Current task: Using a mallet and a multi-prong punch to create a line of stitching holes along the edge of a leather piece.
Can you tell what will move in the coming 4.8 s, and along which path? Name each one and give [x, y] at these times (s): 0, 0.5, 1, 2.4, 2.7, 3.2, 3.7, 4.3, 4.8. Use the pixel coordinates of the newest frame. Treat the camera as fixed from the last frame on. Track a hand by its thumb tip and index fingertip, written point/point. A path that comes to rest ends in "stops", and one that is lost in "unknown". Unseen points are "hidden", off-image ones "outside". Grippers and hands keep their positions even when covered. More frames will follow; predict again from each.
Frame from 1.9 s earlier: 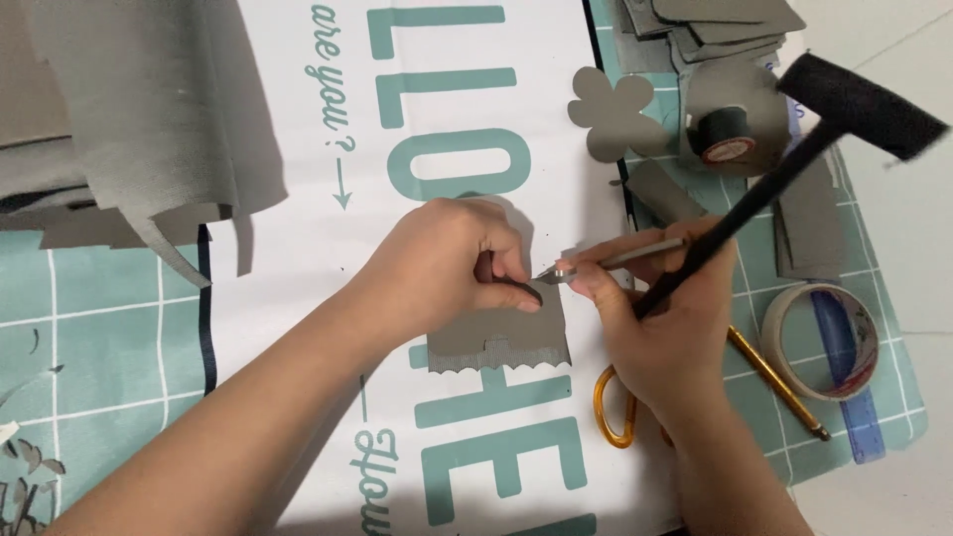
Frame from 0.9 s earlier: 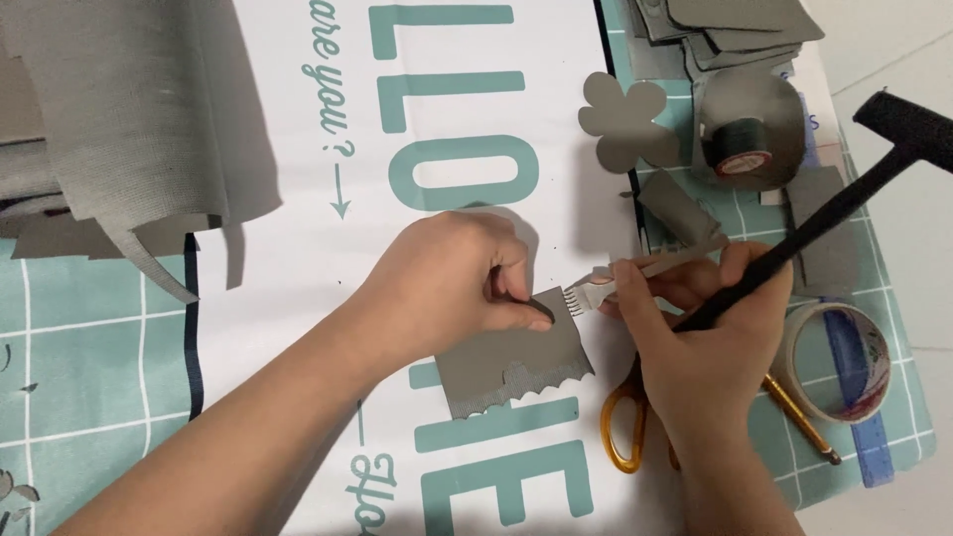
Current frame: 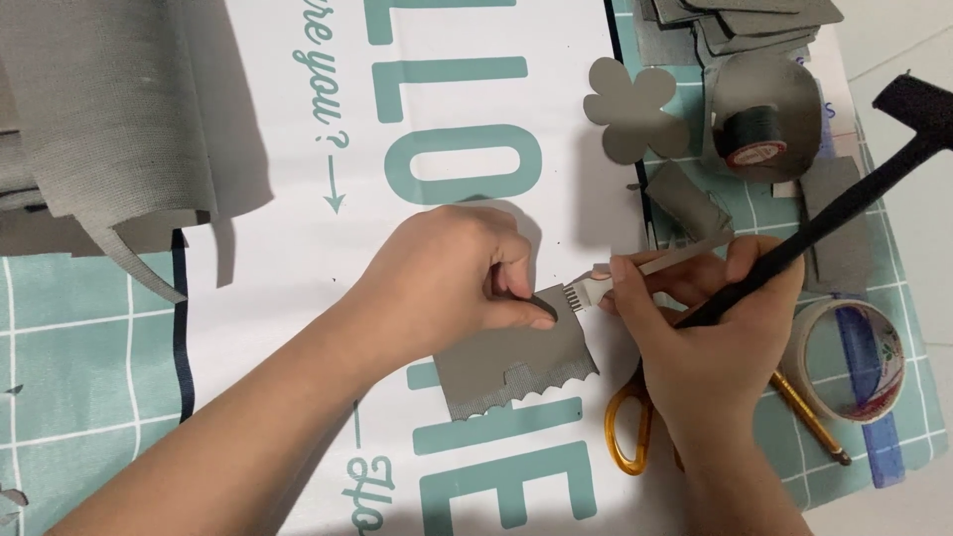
black hammer: [841, 211] [843, 215] [858, 229] [701, 237] [767, 277] [773, 321] [819, 298] [750, 328] outside
metal multi-prong punch: [648, 268] [648, 268] [647, 275] [601, 292] [603, 294] [606, 290] [595, 290] [592, 296] [604, 302]
gray leather piece with scalloped edge: [515, 354] [516, 356] [514, 355] [545, 390] [544, 370] [554, 371] [547, 369] [549, 374] [554, 381]
left hand: [548, 329]/[504, 306] [546, 328]/[504, 307] [546, 328]/[504, 308] [611, 313]/[641, 282] [604, 309]/[613, 303] [609, 313]/[609, 297] stops
right hand: [620, 268]/[719, 275] [614, 271]/[717, 279] [603, 276]/[713, 288] [575, 302]/[636, 314] [684, 372]/[725, 357] [846, 419]/[815, 348] [865, 408]/[824, 404] [834, 429]/[803, 412] [857, 441]/[845, 414]

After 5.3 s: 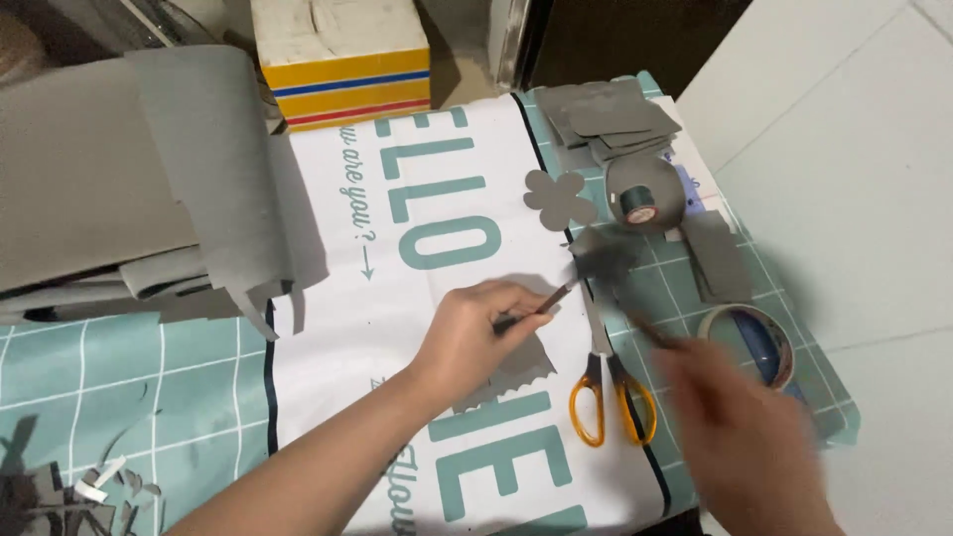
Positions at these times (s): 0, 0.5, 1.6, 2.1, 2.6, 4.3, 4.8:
black hammer: [640, 317] [642, 322] [650, 324] [635, 324] [623, 327] [751, 332] [650, 321]
right hand: [710, 372]/[697, 364] [683, 374]/[665, 370] [702, 377]/[678, 334] [686, 380]/[676, 341] [667, 383]/[655, 348] [750, 382]/[715, 395] [698, 381]/[676, 366]

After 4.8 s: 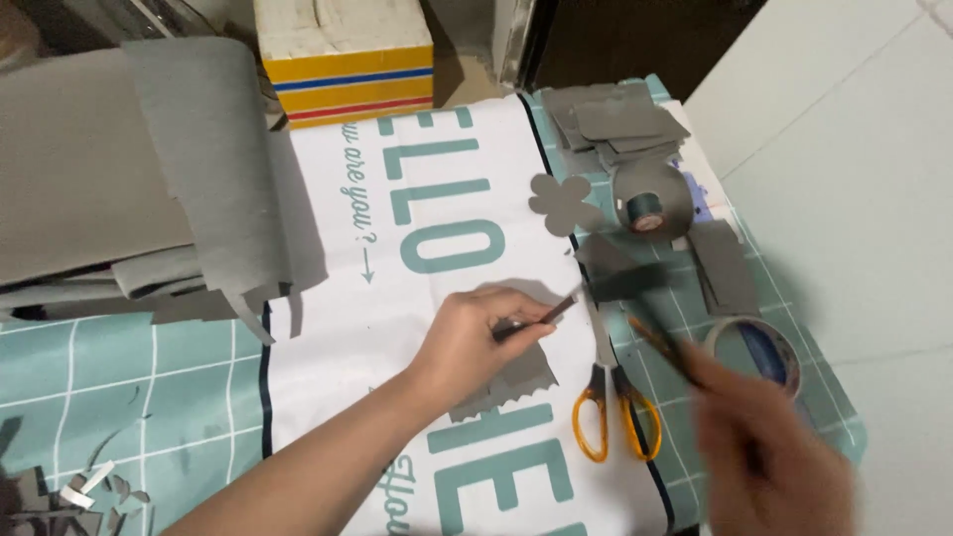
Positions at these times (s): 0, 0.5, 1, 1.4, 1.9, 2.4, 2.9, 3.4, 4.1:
black hammer: [663, 333] [649, 339] [648, 328] [801, 363] [666, 321] [658, 265] [665, 337] [815, 399] [837, 424]
metal multi-prong punch: [542, 317] [542, 316] [543, 314] [542, 316] [542, 318] [557, 327] [577, 360] [664, 431] [660, 428]
gray leather piece with scalloped edge: [512, 375] [509, 375] [511, 371] [511, 374] [509, 377] [516, 375] [524, 373] [636, 361] [655, 383]
left hand: [551, 333]/[554, 315] [552, 334]/[552, 319] [554, 334]/[556, 317] [552, 334]/[555, 316] [550, 334]/[553, 318] [538, 365]/[532, 308] [524, 349]/[531, 347] [626, 427]/[664, 401] [639, 420]/[672, 414]
right hand: [713, 397]/[689, 380] [707, 396]/[685, 383] [702, 404]/[697, 383] [743, 414]/[704, 404] [684, 380]/[679, 359] [571, 316]/[619, 330] [597, 389]/[626, 385] [672, 439]/[720, 462] [671, 443]/[739, 487]

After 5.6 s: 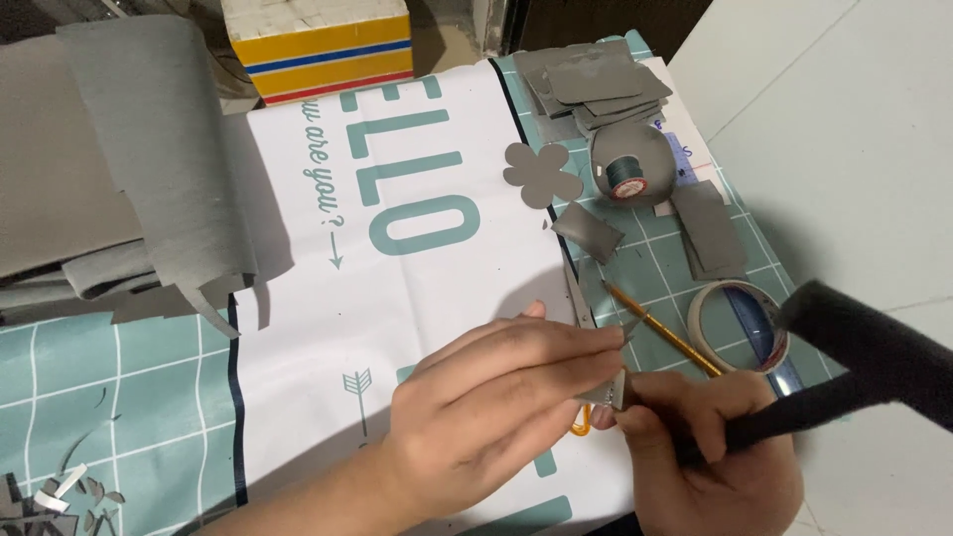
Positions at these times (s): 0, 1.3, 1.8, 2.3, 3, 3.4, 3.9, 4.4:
black hammer: [819, 405] [837, 464] [848, 477] [844, 475] [823, 416] [735, 307] [647, 288] [605, 242]
metal multi-prong punch: [619, 392] [618, 406] [622, 405] [614, 405] [617, 388] [627, 358] [607, 347] [574, 306]
gray leather piece with scalloped edge: [596, 357] [601, 381] [595, 392] [592, 390] [586, 365] [519, 339] [484, 341] [472, 346]
left hand: [572, 400]/[611, 368] [596, 426]/[571, 424] [588, 421]/[593, 414] [583, 420]/[574, 425] [573, 406]/[575, 403] [534, 291]/[538, 264] [503, 290]/[509, 291] [502, 337]/[493, 290]
right hand: [626, 406]/[692, 452] [630, 417]/[690, 467] [630, 409]/[688, 468] [628, 416]/[680, 469] [624, 405]/[679, 450] [646, 377]/[697, 405] [614, 361]/[647, 365] [576, 317]/[615, 316]

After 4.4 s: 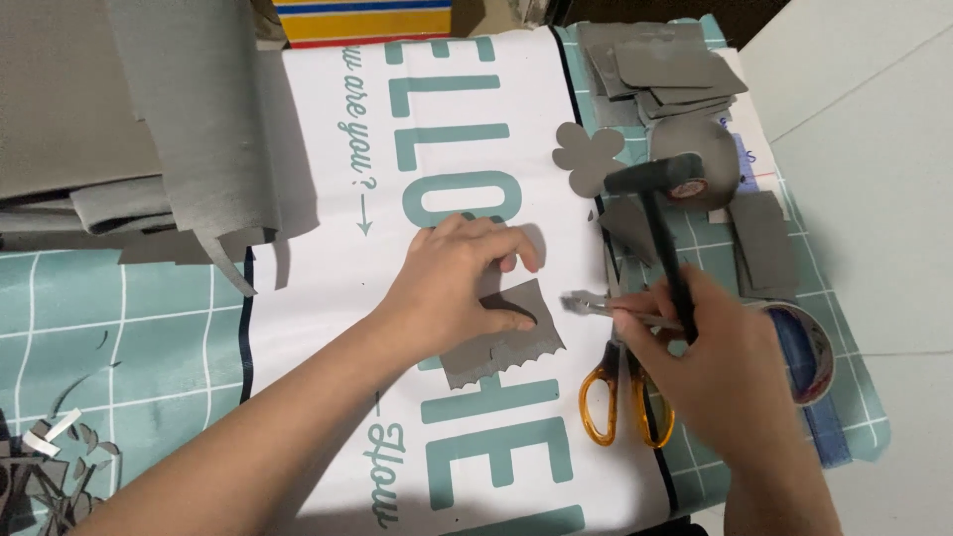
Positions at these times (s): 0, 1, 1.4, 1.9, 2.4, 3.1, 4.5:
black hammer: [664, 246] [746, 185] [719, 200] [721, 201] [717, 202] [712, 198] [707, 194]
metal multi-prong punch: [618, 310] [606, 280] [596, 284] stops
left hand: [533, 331]/[532, 280] [534, 333]/[512, 297] stops
right hand: [619, 321]/[663, 326] [623, 266]/[688, 253] [612, 265]/[670, 260] [609, 266]/[667, 255] [610, 266]/[670, 258] [607, 264]/[666, 260] [602, 264]/[663, 263]

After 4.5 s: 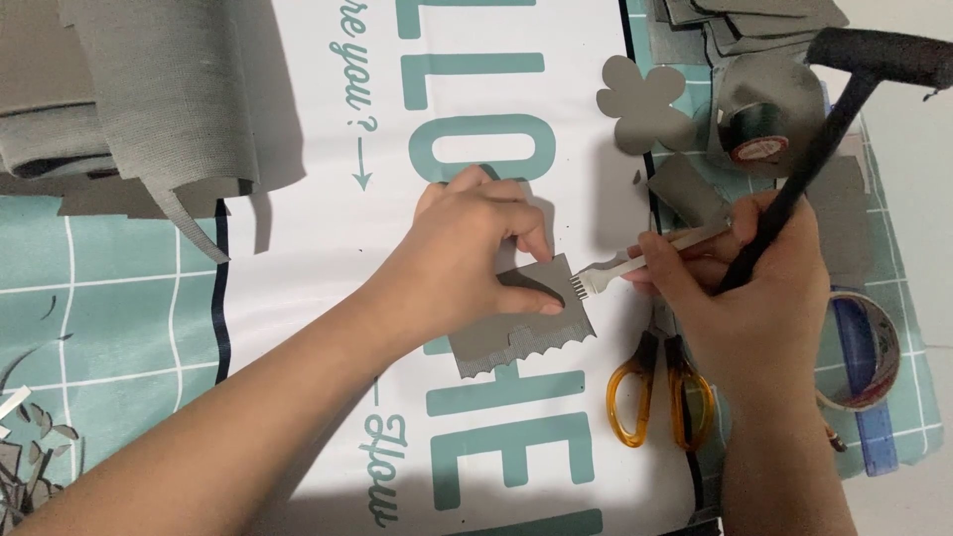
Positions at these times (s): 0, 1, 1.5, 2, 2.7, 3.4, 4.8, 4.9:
black hammer: [812, 161] [741, 178] [712, 185] [895, 247] [749, 357] [913, 309] [893, 317] [926, 334]
metal multi-prong punch: [643, 259] [624, 270] [604, 281] [613, 274] stops
gray leather piece with scalloped edge: [521, 319] [520, 317] [551, 331] [533, 336] stops
left hand: [561, 316]/[540, 271] [562, 315]/[541, 270] [602, 298]/[613, 285] [600, 300]/[587, 304] [604, 305]/[601, 297] stops
right hand: [652, 241]/[735, 245] [622, 264]/[698, 276] [607, 271]/[679, 271] [781, 324]/[822, 338] [782, 421]/[742, 386] [855, 391]/[857, 332] [908, 431]/[928, 377] outside/[883, 394]

